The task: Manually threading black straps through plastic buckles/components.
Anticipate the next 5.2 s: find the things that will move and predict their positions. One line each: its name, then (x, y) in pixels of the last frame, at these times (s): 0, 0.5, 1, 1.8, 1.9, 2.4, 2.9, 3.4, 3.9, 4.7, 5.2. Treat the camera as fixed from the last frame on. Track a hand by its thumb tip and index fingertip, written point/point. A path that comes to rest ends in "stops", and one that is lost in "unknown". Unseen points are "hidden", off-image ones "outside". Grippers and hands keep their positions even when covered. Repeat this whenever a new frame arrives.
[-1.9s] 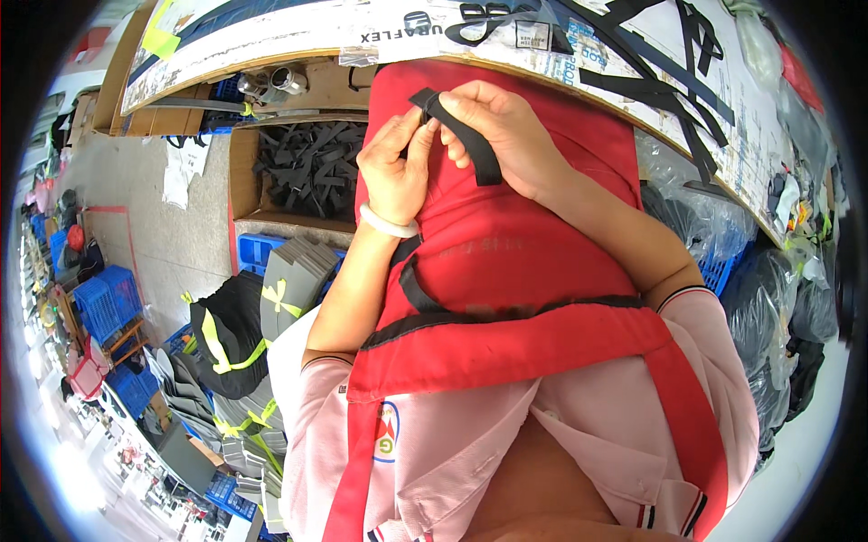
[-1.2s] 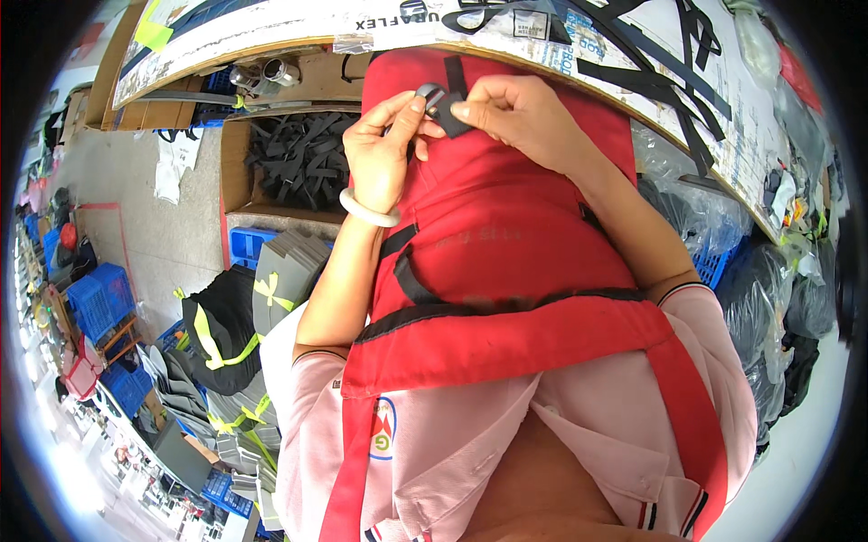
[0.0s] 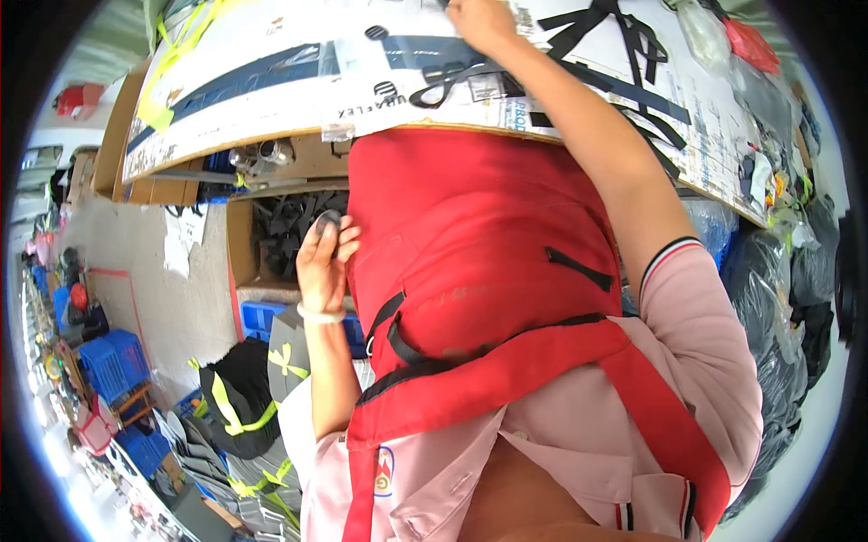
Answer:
black webbing strap: hidden (413, 221) (431, 215) (424, 216) (431, 210) (391, 188) (409, 200) (350, 212) hidden hidden hidden
black plastic buckle: (328, 221) (347, 207) (371, 192) (383, 199) (393, 200) (389, 197) (392, 190) hidden hidden hidden hidden
black webbing strap: hidden hidden hidden hidden hidden hidden hidden (579, 118) (560, 119) (462, 126) (455, 209)
black plastic buckle: hidden hidden hidden hidden hidden hidden hidden hidden (385, 199) (414, 195) (411, 186)
left hand: (325, 232)/(329, 218) (360, 199)/(358, 197) (389, 204)/(394, 201) (386, 204)/(378, 192) (399, 210)/(396, 199) (379, 199)/(392, 196) (388, 199)/(391, 188) (243, 260)/(248, 248) (386, 215)/(390, 186) (406, 198)/(419, 194) (415, 199)/(413, 185)
right hand: (443, 7)/(453, 10) (374, 211)/(378, 205) (394, 196)/(399, 211) (391, 192)/(384, 174) (392, 185)/(383, 183) (400, 193)/(402, 190) (406, 190)/(418, 202) (475, 130)/(473, 130) (566, 101)/(563, 93) (499, 129)/(489, 120) (427, 181)/(425, 196)

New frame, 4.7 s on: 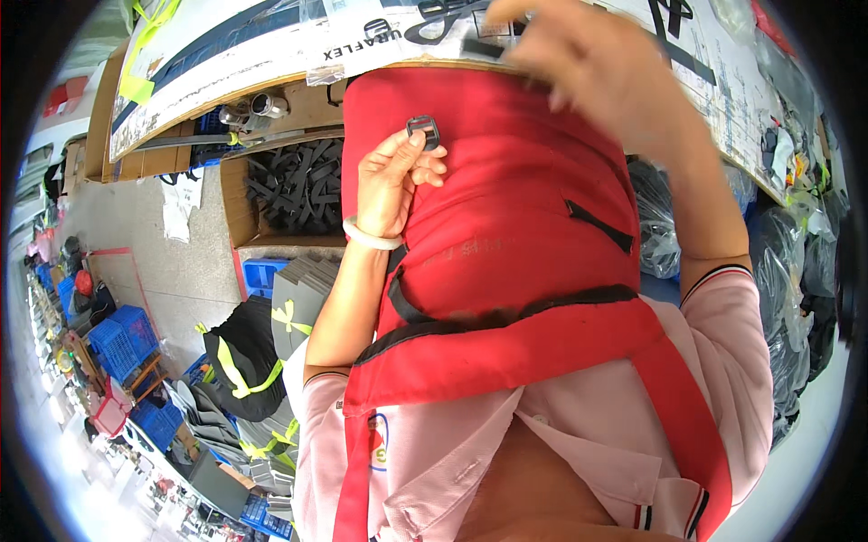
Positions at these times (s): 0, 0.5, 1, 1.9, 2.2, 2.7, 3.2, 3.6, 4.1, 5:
black webbing strap: (488, 50) (472, 148) (467, 148) (435, 126) (366, 156) hidden hidden hidden hidden hidden
black plastic buckle: (423, 131) (421, 122) (425, 121) (434, 132) (322, 201) hidden hidden hidden hidden hidden
clear Duraflex plastic bag: (393, 27) (393, 27) (393, 27) (393, 27) (393, 27) (393, 27) outside outside outside outside
handful of black plastic buckles: (445, 8) (445, 8) (445, 8) (445, 8) (445, 8) (445, 8) (445, 8) (462, 11) outside hidden
left hand: (415, 135)/(430, 131) (424, 136)/(422, 120) (425, 137)/(424, 120) (418, 134)/(420, 119) (307, 203)/(302, 182) outside (384, 51)/outside (434, 48)/outside (479, 26)/outside (442, 9)/(424, 6)
right hand: (531, 61)/(519, 50) (440, 116)/(437, 132) (441, 106)/(429, 115) (447, 118)/(442, 120) (445, 90)/(442, 99) (515, 8)/(512, 2) (527, 32)/(526, 23) (502, 34)/(513, 2) outside (481, 4)/outside

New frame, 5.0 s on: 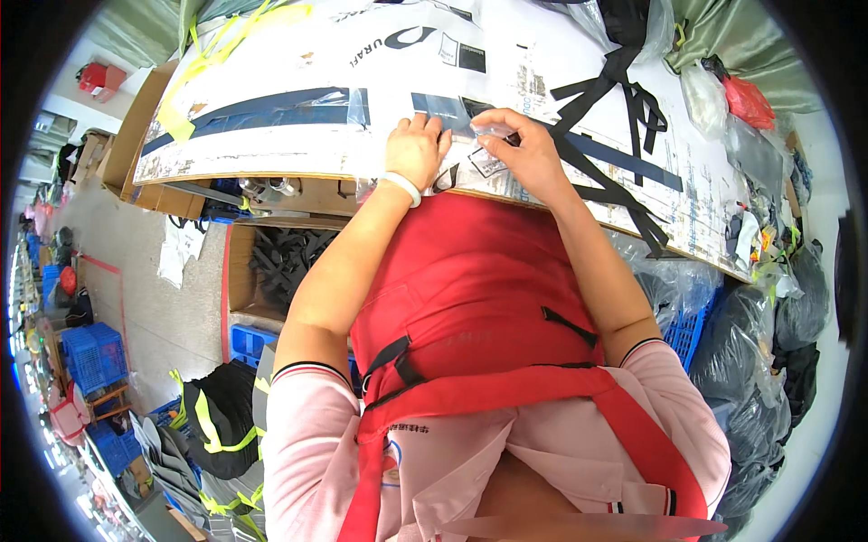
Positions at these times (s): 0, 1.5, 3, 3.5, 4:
clear Duraflex plastic bag: (434, 88) (418, 105) (163, 286) (72, 281) hidden
handful of black plastic buckles: hidden (385, 251) (163, 360) (192, 278) (361, 282)
left hand: (450, 136)/(435, 131) (385, 211)/(399, 211) (160, 332)/(165, 338) (190, 251)/(196, 248) (363, 250)/(375, 246)
right hand: (484, 142)/(477, 126) (426, 216)/(424, 203) (369, 302)/(352, 294) (380, 297)/(366, 291) (384, 256)/(383, 259)

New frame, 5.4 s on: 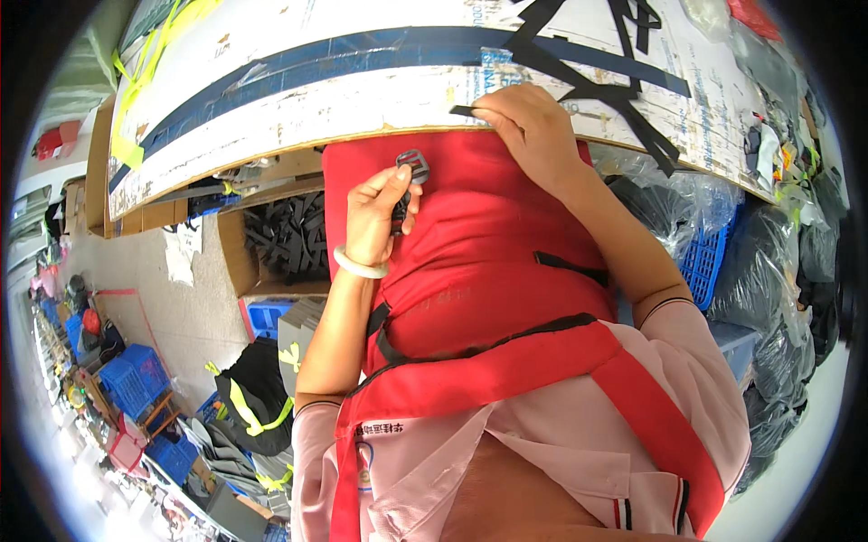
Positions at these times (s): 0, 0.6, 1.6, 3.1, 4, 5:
handful of black plastic buckles: (400, 211) (369, 210) (383, 228) (362, 253) hidden (376, 240)
black webbing strap: (475, 111) (431, 195) (405, 190) (370, 211) hidden hidden
black plastic buckle: (412, 167) (387, 169) (389, 191) (368, 206) hidden hidden
black webbing strap: hidden hidden hidden hidden (547, 109) (425, 216)
left hand: (403, 173)/(416, 185) (394, 187)/(388, 173) (384, 189)/(392, 181) (349, 217)/(369, 203) (396, 203)/(395, 191) (378, 201)/(389, 196)
right hand: (486, 117)/(484, 112) (405, 169)/(404, 184) (408, 190)/(406, 182) (382, 201)/(385, 206) (481, 133)/(481, 124) (403, 194)/(399, 195)

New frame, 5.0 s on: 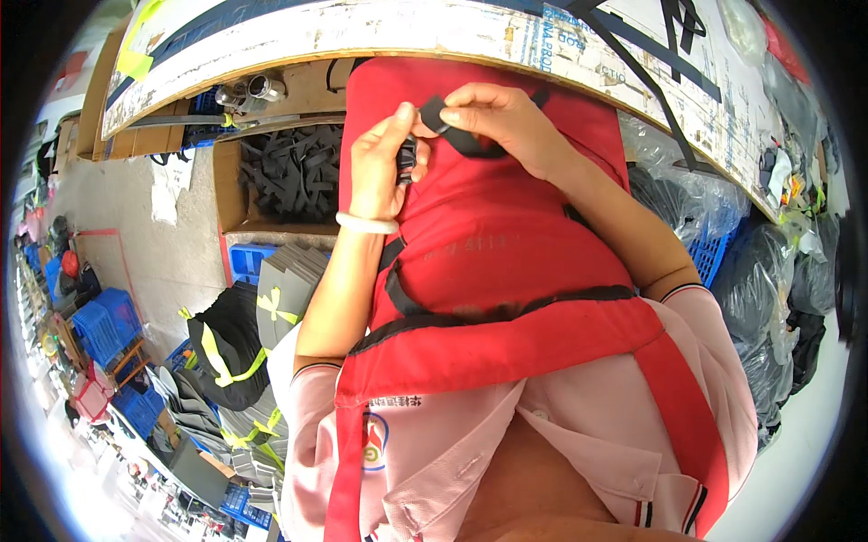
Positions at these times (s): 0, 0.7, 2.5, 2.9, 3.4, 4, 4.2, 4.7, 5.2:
black webbing strap: (468, 141) (445, 125) hidden hidden hidden hidden hidden hidden hidden
black webbing strap: (651, 87) (651, 87) (460, 90) (433, 87) (442, 110) (454, 146) (450, 140) (462, 133) (460, 151)
black plastic buckle: hidden hidden hidden hidden hidden (393, 132) (388, 111) (414, 110) (411, 121)
left hand: (418, 117)/(429, 116) (421, 113)/(424, 104) (431, 148)/(422, 100) (412, 138)/(417, 123) (393, 131)/(401, 125) (395, 137)/(403, 131) (397, 120)/(399, 109) (421, 126)/(419, 102) (392, 118)/(412, 120)
right hand: (453, 110)/(444, 114) (451, 125)/(467, 133) (452, 107)/(445, 101) (421, 115)/(425, 114) (418, 124)/(425, 132) (422, 116)/(424, 130) (424, 116)/(427, 133) (430, 99)/(429, 119) (429, 108)/(414, 117)

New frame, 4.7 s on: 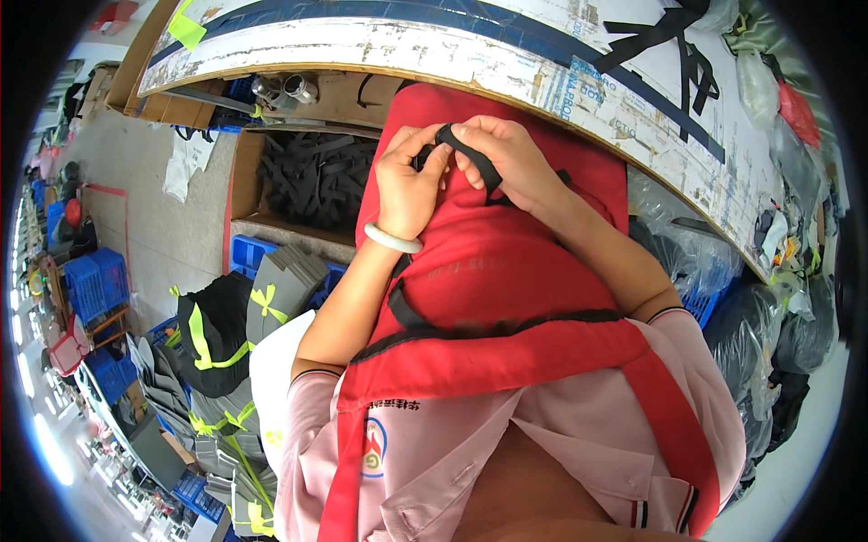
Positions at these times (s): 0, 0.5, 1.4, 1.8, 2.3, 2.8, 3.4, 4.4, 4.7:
black webbing strap: (481, 164) (471, 182) (438, 165) (426, 167) (364, 167) hidden hidden hidden hidden
black plastic buckle: (442, 135) (437, 145) (434, 145) (431, 152) (366, 182) hidden hidden hidden hidden
left hand: (446, 152)/(448, 130) (421, 140)/(439, 145) (436, 158)/(436, 144) (421, 163)/(426, 150) (357, 187)/(361, 177) (284, 211)/(285, 202) (375, 106)/(382, 98) (371, 27)/(377, 20) (371, 32)/(378, 24)
right hand: (459, 128)/(455, 146) (457, 136)/(442, 142) (451, 146)/(454, 136) (446, 144)/(436, 150) (379, 168)/(382, 180) (346, 144)/(351, 144) (608, 58)/(610, 43) outside outside

